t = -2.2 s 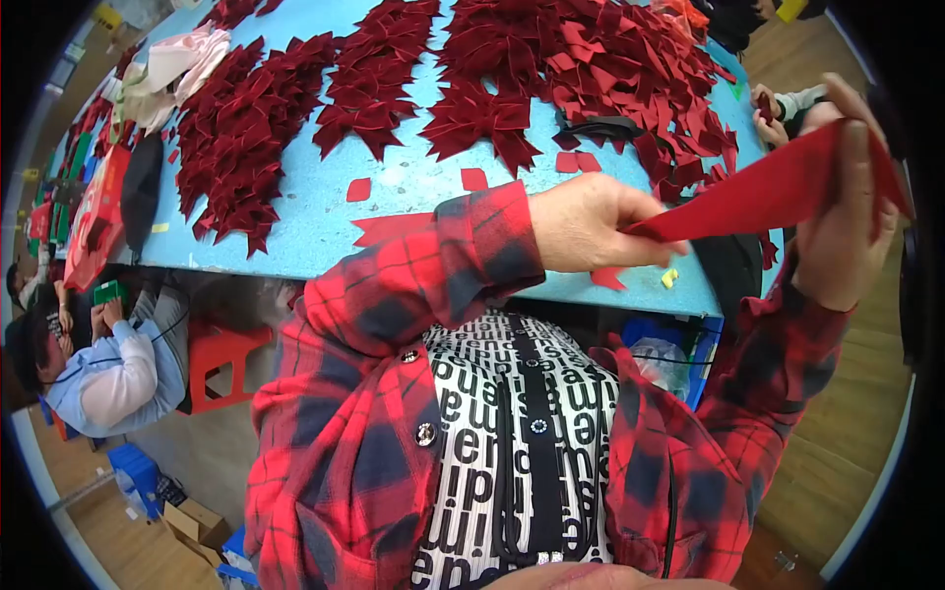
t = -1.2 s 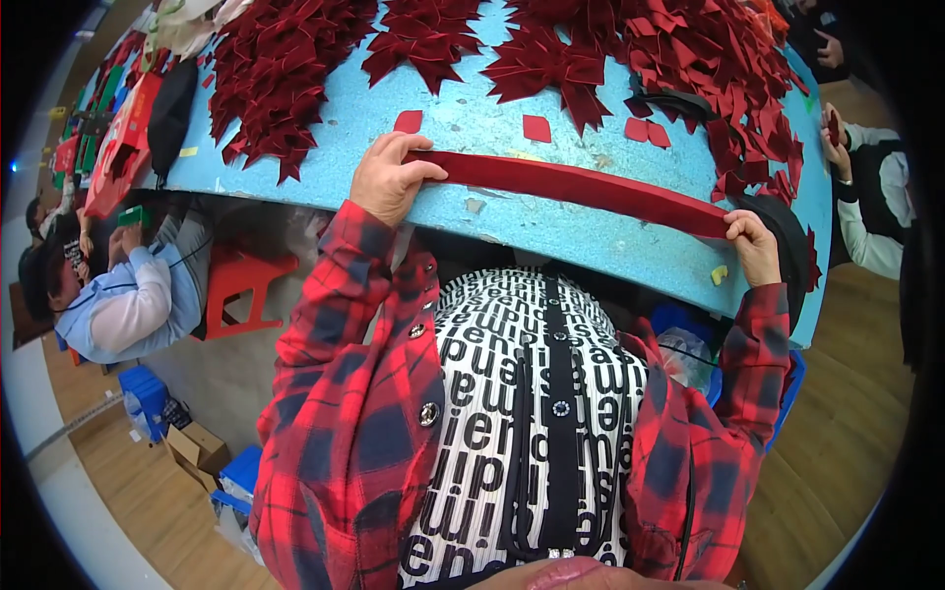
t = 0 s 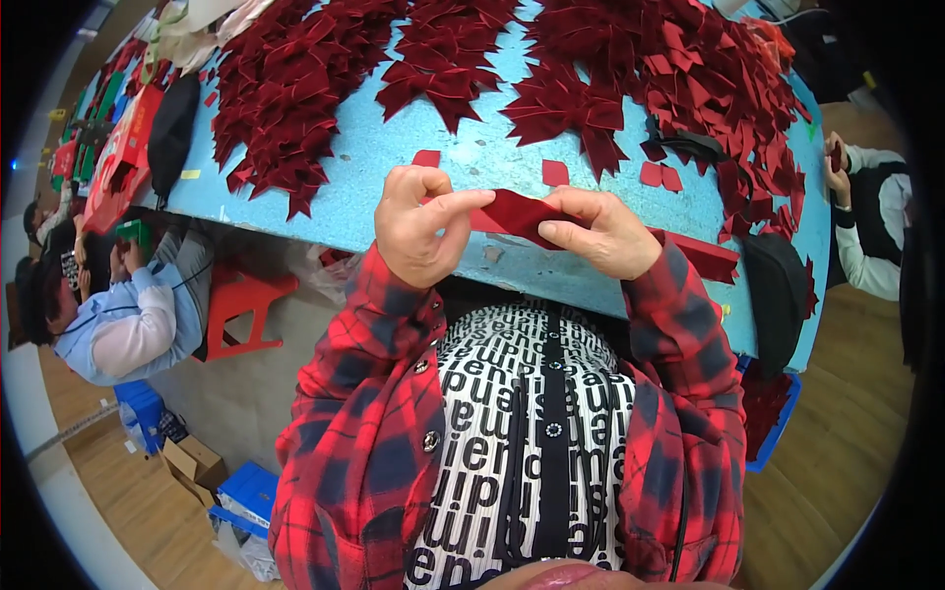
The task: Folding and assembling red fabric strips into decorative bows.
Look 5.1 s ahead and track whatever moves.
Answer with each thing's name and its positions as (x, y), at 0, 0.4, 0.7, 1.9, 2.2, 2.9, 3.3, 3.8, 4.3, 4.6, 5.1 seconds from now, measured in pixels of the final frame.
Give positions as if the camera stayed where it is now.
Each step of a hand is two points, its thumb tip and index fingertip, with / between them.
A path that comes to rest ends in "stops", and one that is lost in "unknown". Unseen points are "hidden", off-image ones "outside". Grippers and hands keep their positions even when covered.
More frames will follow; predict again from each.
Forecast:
long red velvet ribbon strip: (534, 218) (550, 217) (570, 215) (603, 215) (591, 213) (604, 196) (595, 253) (582, 259) stops
long red velvet ribbon strip: (484, 223) (484, 223) (484, 223) (484, 223) (484, 223) (484, 223) (484, 223) (484, 223) (568, 220) (582, 217) (588, 218)
left hand: (466, 207)/(486, 192) (542, 235)/(548, 197) (562, 231)/(572, 196) (550, 177)/(566, 155) (556, 182)/(578, 166) (459, 177)/(483, 167) (468, 233)/(496, 229) (432, 207)/(419, 192) (441, 212)/(424, 212) (498, 206)/(482, 206) (530, 224)/(519, 212)
right hand: (542, 231)/(531, 224) (565, 237)/(555, 222) (582, 235)/(578, 219) (639, 240)/(640, 216) (597, 231)/(604, 201) (729, 245)/(735, 235) (721, 283)/(724, 272) (707, 250)/(714, 223) stops

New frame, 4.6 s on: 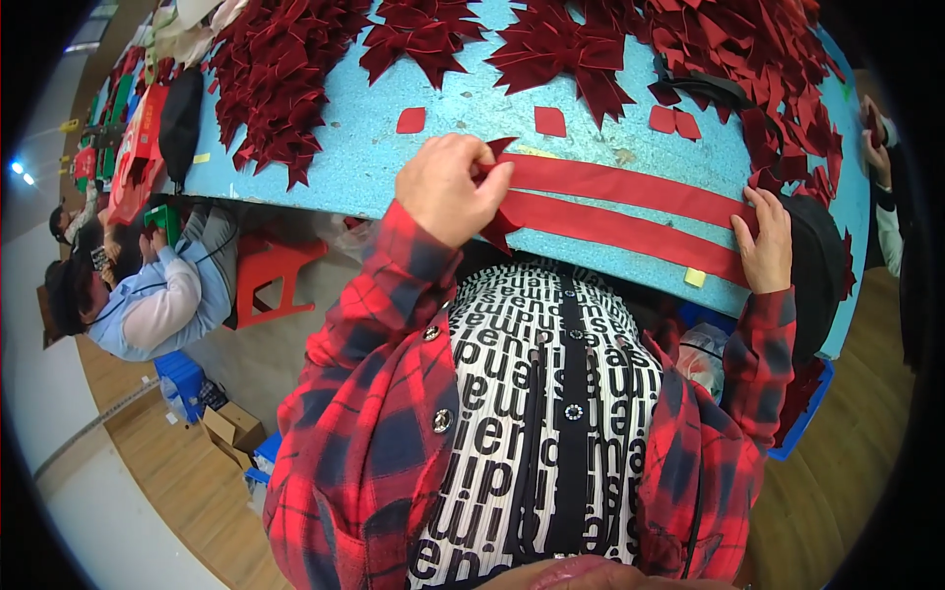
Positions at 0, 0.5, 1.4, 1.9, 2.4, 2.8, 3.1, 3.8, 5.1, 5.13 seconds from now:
long red velvet ribbon strip: (605, 227) (605, 227) (631, 228) (635, 235) (573, 225) (578, 224) (587, 222) (607, 217) stops
left hand: (503, 167)/(483, 167) (543, 187)/(529, 173) (503, 220)/(517, 196) (506, 221)/(504, 205) (515, 216)/(502, 206) (516, 223)/(516, 207) (530, 246)/(550, 213) (536, 235)/(555, 200) (526, 215)/(534, 203) (526, 215)/(534, 203)
right hand: (741, 218)/(750, 189) (744, 217)/(754, 188) (533, 232)/(537, 212) (539, 233)/(548, 229) (560, 220)/(567, 207) (564, 217)/(570, 200) (571, 214)/(578, 195) (603, 216)/(606, 199) (604, 236)/(614, 221) (604, 235)/(614, 220)

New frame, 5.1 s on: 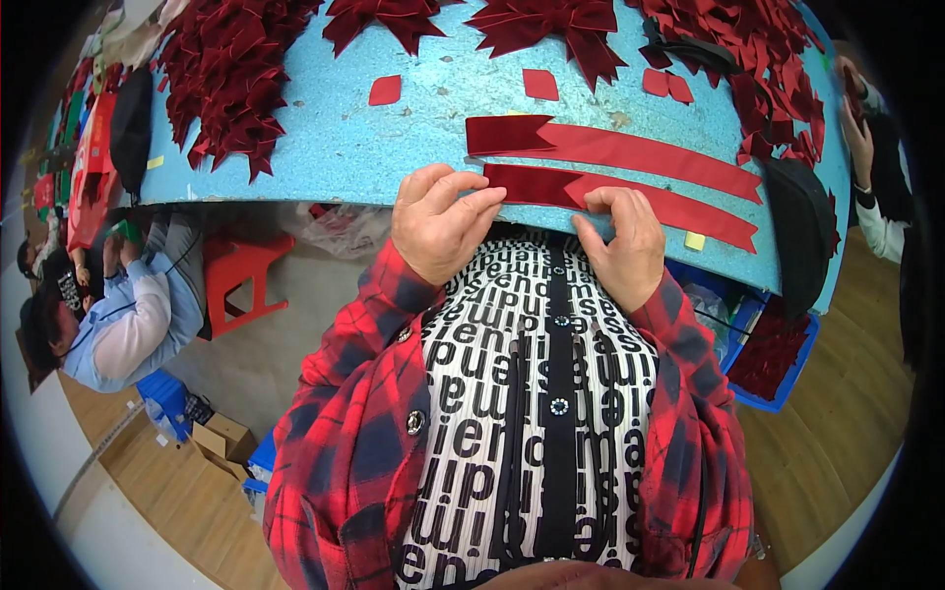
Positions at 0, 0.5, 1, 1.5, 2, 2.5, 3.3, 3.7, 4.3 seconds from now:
long red velvet ribbon strip: (591, 192) (582, 190) (582, 192) (580, 202) (576, 200) (562, 199) (564, 198) (582, 195) (538, 178)
left hand: (491, 203)/(497, 191) (486, 202)/(494, 190) (487, 206)/(495, 193) (495, 215)/(505, 200) (513, 234)/(530, 216) (514, 231)/(525, 216) (504, 226)/(520, 209) (505, 222)/(525, 196) (493, 212)/(510, 178)
right hand: (585, 221)/(596, 204) (580, 216)/(586, 199) (579, 214)/(584, 204) (588, 207)/(597, 193) (573, 205)/(583, 183) (571, 205)/(581, 193) (576, 201)/(587, 197) (599, 197)/(595, 172) (560, 222)/(545, 177)

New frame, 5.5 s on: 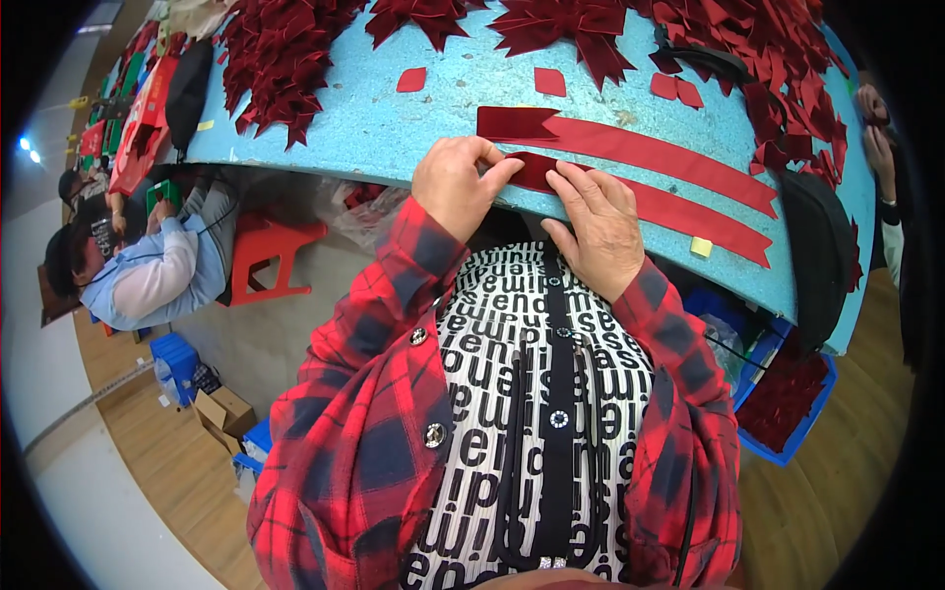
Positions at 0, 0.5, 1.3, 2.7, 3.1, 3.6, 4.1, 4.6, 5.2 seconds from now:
long red velvet ribbon strip: (549, 174) (600, 202) (647, 232) (664, 301) (684, 312) (690, 298) (685, 293) (668, 283) (661, 276)
left hand: (516, 169)/(493, 169) (563, 214)/(545, 196) (594, 226)/(604, 200) (625, 326)/(653, 318) (648, 313)/(678, 303) (662, 311)/(689, 299) (650, 305)/(683, 297) (637, 307)/(661, 295) (619, 285)/(641, 272)
right hand: (559, 222)/(556, 174) (590, 203)/(587, 158) (627, 237)/(631, 218) (668, 285)/(663, 267) (673, 311)/(671, 290) (683, 288)/(688, 272) (691, 283)/(690, 289) (681, 280)/(681, 280) (664, 277)/(678, 266)

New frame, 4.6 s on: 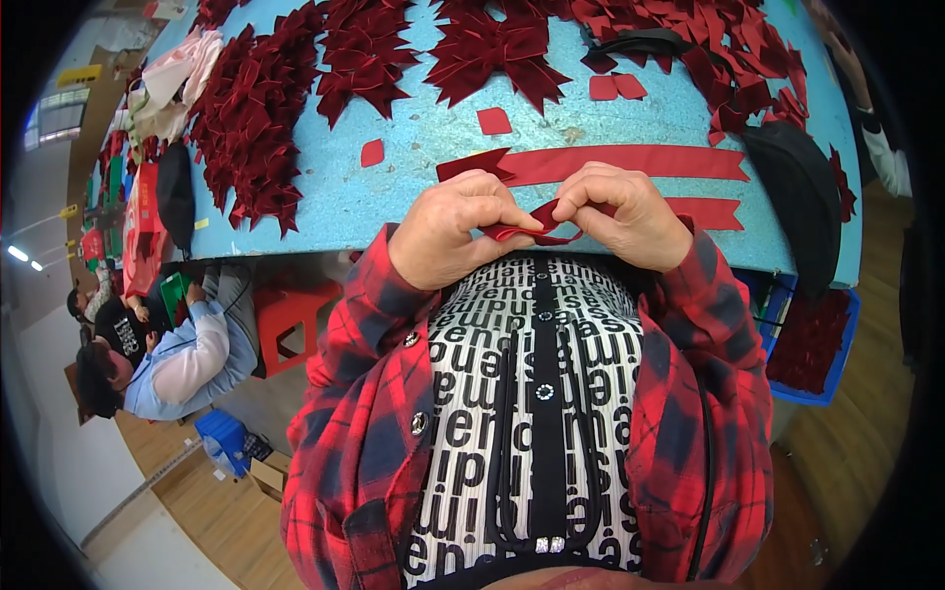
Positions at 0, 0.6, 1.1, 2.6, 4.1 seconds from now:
long red velvet ribbon strip: (549, 218) (539, 214) (528, 214) (556, 227) (543, 225)
left hand: (525, 247)/(536, 227) (511, 236)/(519, 217) (507, 233)/(499, 215) (541, 230)/(535, 216) (533, 228)/(530, 210)
right hand: (570, 214)/(567, 213) (540, 213)/(543, 198) (525, 215)/(511, 193) (560, 192)/(530, 185) (545, 205)/(538, 199)

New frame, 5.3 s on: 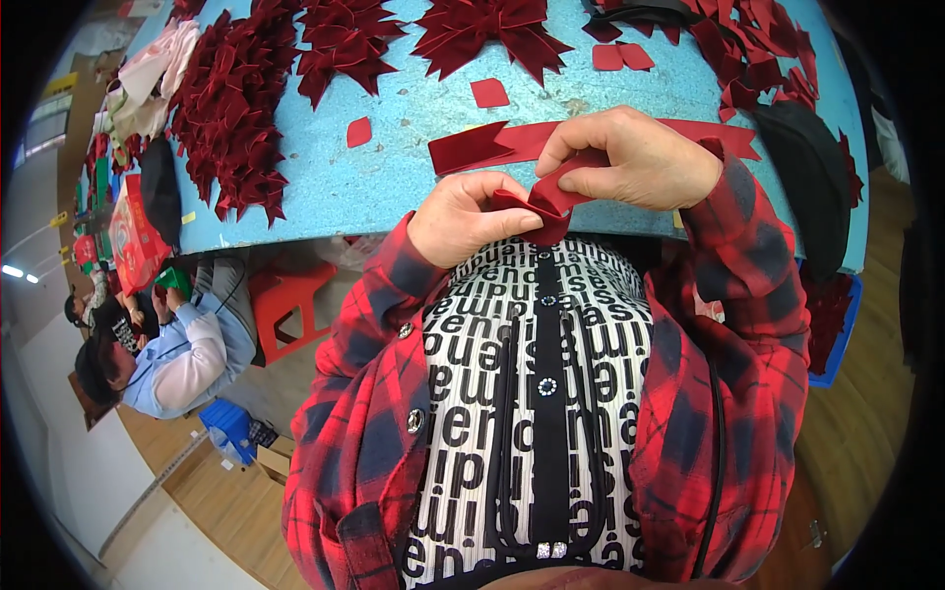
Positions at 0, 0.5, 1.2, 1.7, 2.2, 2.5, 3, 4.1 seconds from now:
long red velvet ribbon strip: (552, 204) (557, 206) (554, 198) (535, 207) (525, 222) (524, 219) (520, 217) (517, 210)
left hand: (534, 221)/(534, 208) (533, 229)/(533, 216) (526, 229)/(526, 216) (519, 229)/(520, 214) (514, 227)/(519, 212) (514, 225)/(519, 210) (513, 224)/(518, 210) (512, 214)/(513, 204)
right hand: (571, 182)/(553, 171) (552, 178)/(545, 178) (548, 159)/(541, 169) (543, 211)/(521, 188) (544, 200)/(528, 206) (547, 199)/(530, 204) (532, 202)/(525, 193) (513, 187)/(498, 182)

